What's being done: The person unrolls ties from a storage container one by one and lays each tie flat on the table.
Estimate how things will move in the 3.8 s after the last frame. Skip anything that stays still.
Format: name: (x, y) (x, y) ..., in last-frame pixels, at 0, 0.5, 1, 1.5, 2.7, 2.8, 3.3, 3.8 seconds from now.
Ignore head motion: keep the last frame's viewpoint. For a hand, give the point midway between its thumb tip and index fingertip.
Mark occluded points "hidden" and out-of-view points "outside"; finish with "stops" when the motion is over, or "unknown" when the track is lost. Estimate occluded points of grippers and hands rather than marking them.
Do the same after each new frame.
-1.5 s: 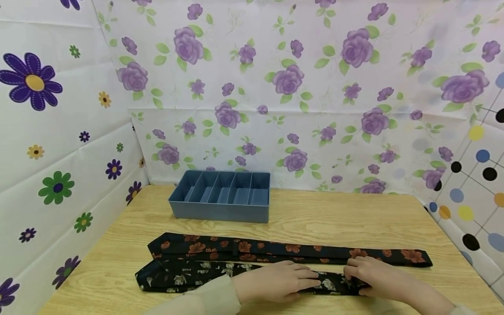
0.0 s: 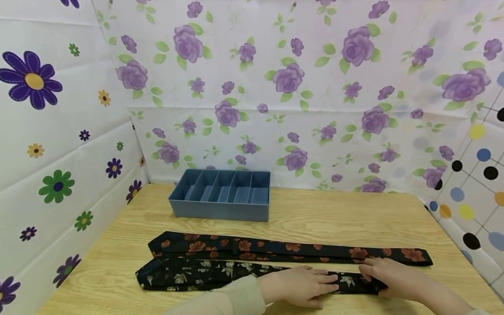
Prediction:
right hand: (366, 287) (375, 290) (383, 288) (385, 289) unknown

